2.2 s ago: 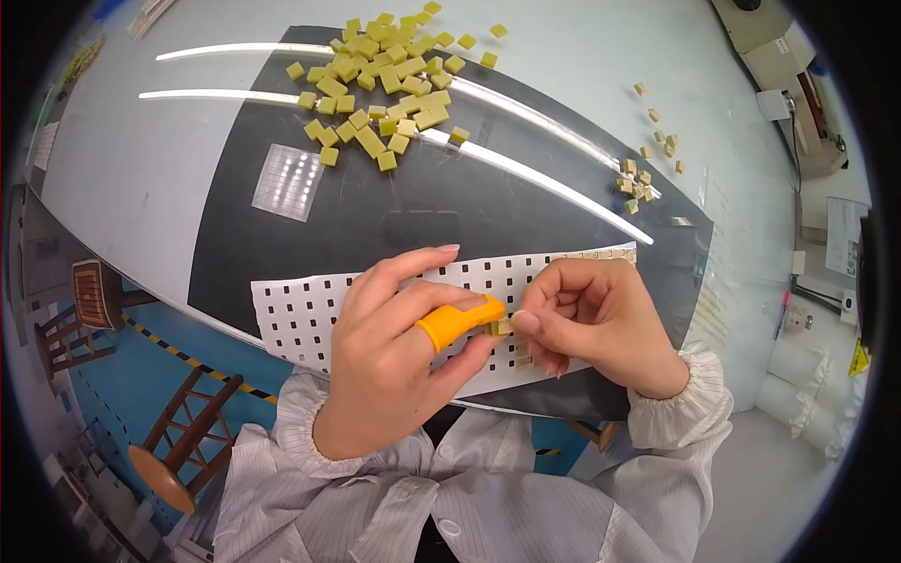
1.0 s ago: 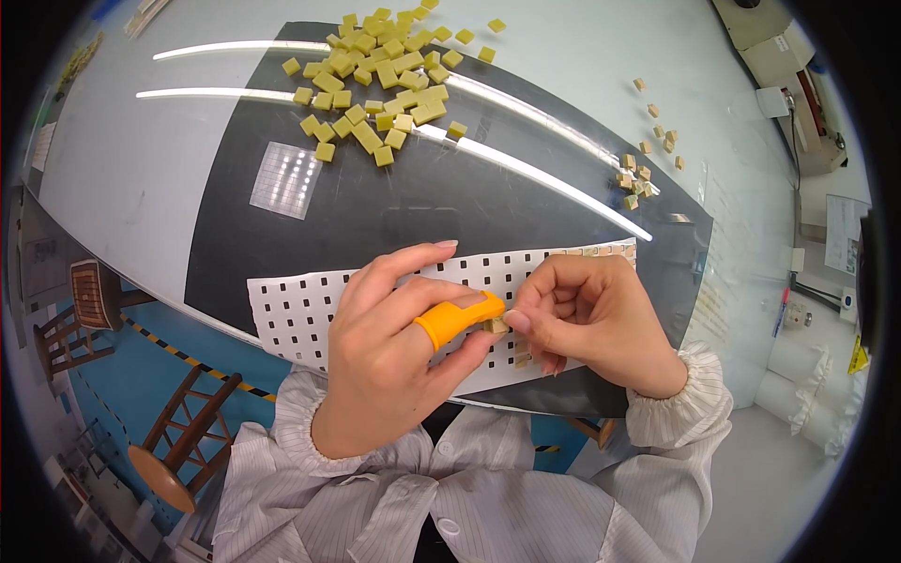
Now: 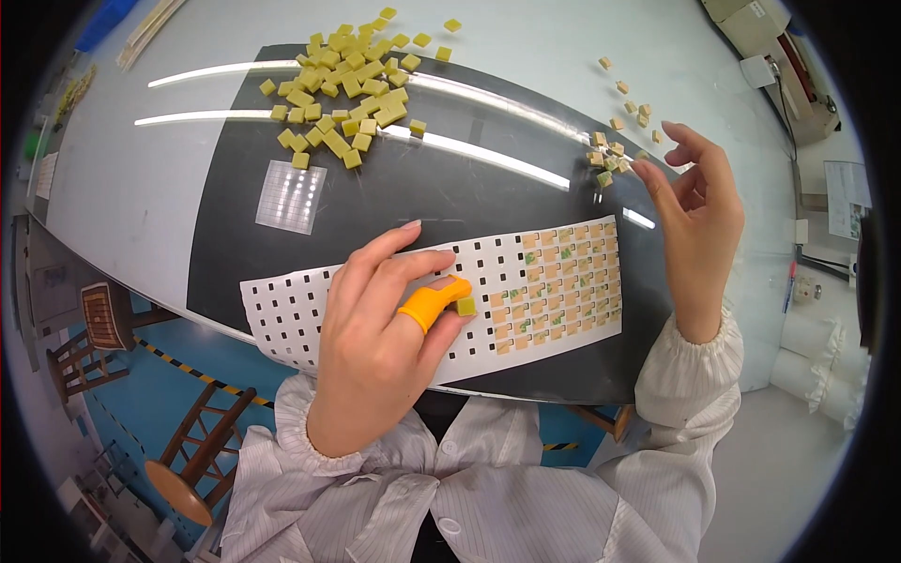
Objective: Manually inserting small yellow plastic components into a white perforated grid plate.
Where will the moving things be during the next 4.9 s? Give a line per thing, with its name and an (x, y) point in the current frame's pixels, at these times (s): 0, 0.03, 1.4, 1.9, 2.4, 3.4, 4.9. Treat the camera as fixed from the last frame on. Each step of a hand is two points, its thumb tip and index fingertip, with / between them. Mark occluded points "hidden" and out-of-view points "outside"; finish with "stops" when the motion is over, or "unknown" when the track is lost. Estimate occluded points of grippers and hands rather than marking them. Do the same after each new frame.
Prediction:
small yellow cube: (466, 305) (468, 309) (486, 330) (487, 332) (488, 331) (489, 330) (609, 162)
left hand: (444, 320)/(448, 293) (444, 320)/(448, 294) (466, 340)/(464, 314) (468, 340)/(464, 315) (470, 340)/(466, 313) (470, 337)/(467, 313) (462, 342)/(469, 313)
right hand: (639, 166)/(648, 152) (642, 170)/(652, 150) (503, 331)/(516, 330) (497, 333)/(512, 334) (497, 330)/(512, 334) (499, 336)/(508, 323) (517, 328)/(536, 322)

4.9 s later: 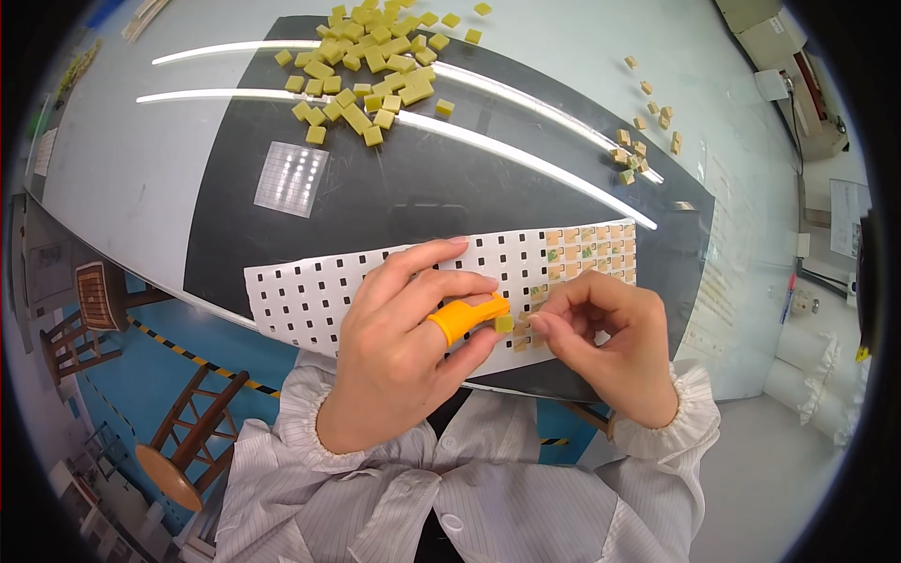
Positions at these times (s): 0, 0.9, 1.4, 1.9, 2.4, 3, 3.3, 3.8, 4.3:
small yellow cube: (504, 324) (508, 323) (507, 324) (604, 241) (628, 187) stops
right hand: (533, 323)/(552, 318) (520, 326)/(531, 330) (507, 330)/(526, 326) (591, 266)/(604, 253) (534, 342)/(539, 325) (531, 328)/(542, 331) (520, 325)/(528, 332) (517, 322)/(530, 331) (508, 330)/(528, 320)

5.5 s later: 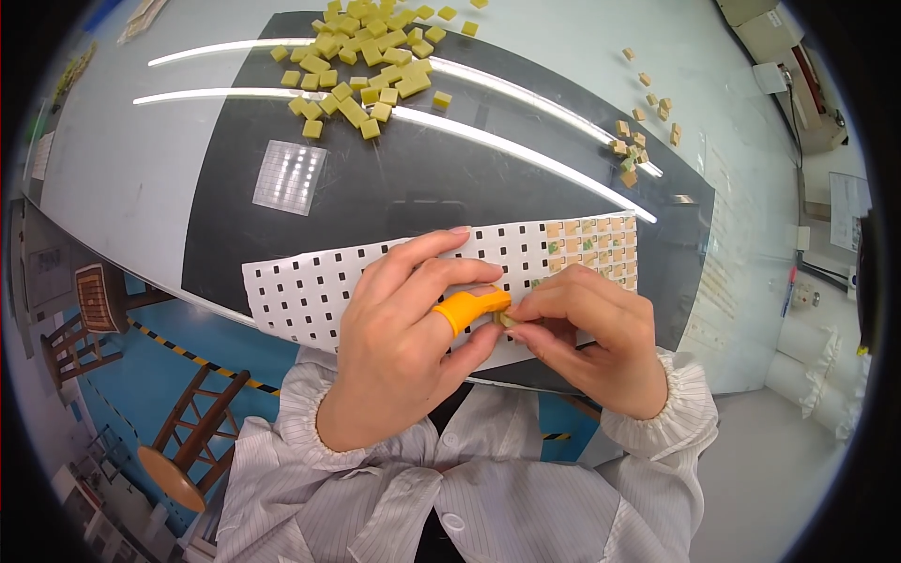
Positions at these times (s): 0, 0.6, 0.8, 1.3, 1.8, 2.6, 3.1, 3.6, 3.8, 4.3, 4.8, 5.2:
small yellow cube: (504, 318) (502, 319) (501, 318) (491, 319) (501, 320) (506, 321) (504, 321) (510, 318) (541, 325) (625, 195) (618, 191) (618, 191)
left hand: (474, 326)/(489, 295) (479, 330)/(487, 295) (478, 334)/(485, 296) (466, 329)/(477, 301) (472, 332)/(486, 302) (477, 331)/(492, 304) (475, 332)/(490, 302) (481, 329)/(482, 307) (471, 330)/(486, 300) (477, 326)/(485, 297) (478, 324)/(480, 299) (494, 328)/(494, 303)
right hand: (516, 335)/(522, 316) (513, 335)/(518, 312) (535, 339)/(541, 316) (525, 349)/(535, 337) (531, 321)/(541, 327) (519, 319)/(531, 327) (516, 318)/(529, 325) (511, 330)/(537, 319) (530, 335)/(547, 324) (617, 208)/(625, 181) (550, 304)/(547, 288) (548, 185)/(539, 161)

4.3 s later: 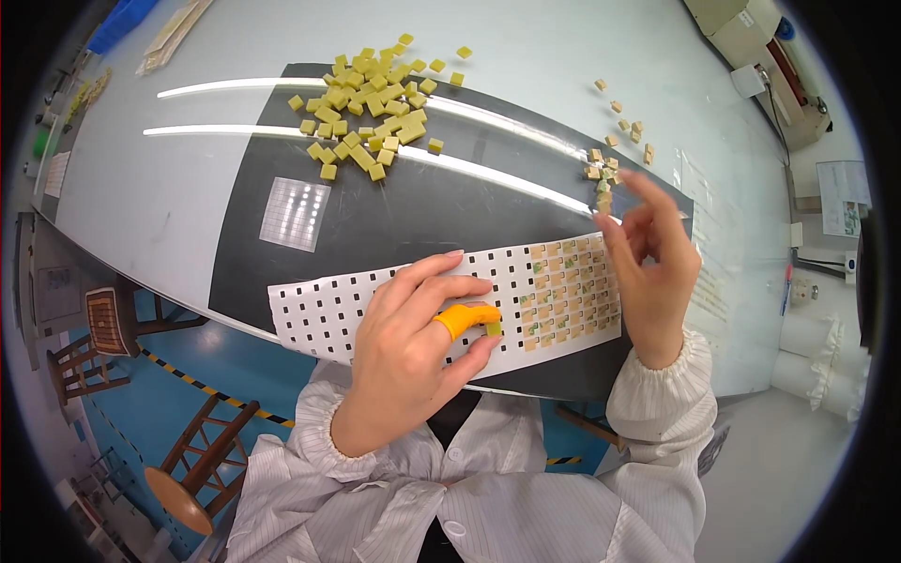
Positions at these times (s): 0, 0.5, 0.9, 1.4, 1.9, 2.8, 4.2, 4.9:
small yellow cube: (493, 328) (491, 328) (501, 330) (509, 336) (512, 335) (503, 329) (500, 330) hidden
small yellow block: hidden hidden hidden (441, 116) (426, 121) (511, 298) (511, 329) (518, 331)
left hand: (478, 341)/(483, 314) (479, 339)/(479, 316) (493, 343)/(492, 319) (500, 350)/(495, 325) (505, 348)/(496, 319) (494, 347)/(482, 323) (497, 345)/(495, 318) (507, 343)/(496, 318)
right hand: (598, 229)/(603, 203) (543, 318)/(537, 303) (534, 213)/(524, 192) (462, 121)/(453, 108) (439, 125)/(424, 105) (529, 297)/(513, 273) (542, 297)/(540, 286) (389, 109)/(391, 95)

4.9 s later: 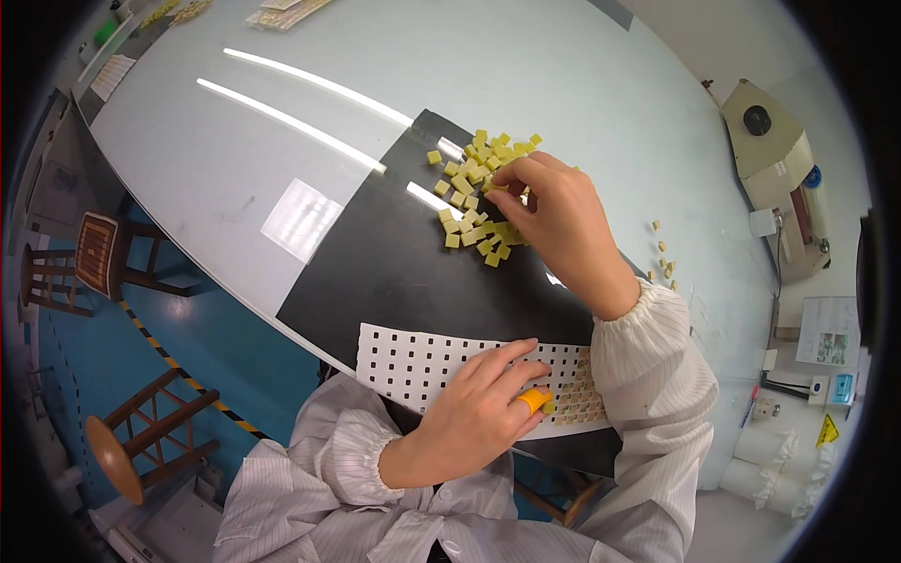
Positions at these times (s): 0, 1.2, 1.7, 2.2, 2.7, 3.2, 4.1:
small yellow block: (491, 184) (484, 180) (544, 238) (563, 297) (552, 414) (547, 408) (538, 412)
right hand: (499, 194)/(504, 182) (491, 182)/(492, 169) (552, 250)/(553, 232) (571, 309)/(569, 294) (559, 423)/(563, 408) (554, 420)/(556, 401) (566, 394)/(570, 381)

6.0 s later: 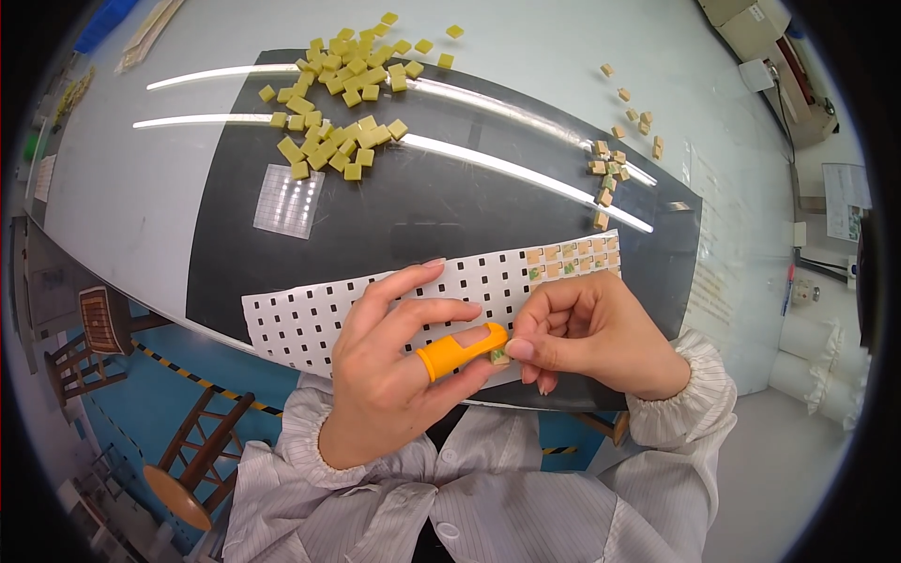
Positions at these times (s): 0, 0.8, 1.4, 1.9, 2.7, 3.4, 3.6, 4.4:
right hand: (512, 353)/(518, 354) (505, 359)/(525, 340) (505, 359)/(513, 347) (540, 328)/(544, 314) (535, 331)/(544, 321) (535, 335)/(543, 323) (536, 332)/(545, 322) (514, 353)/(520, 353)

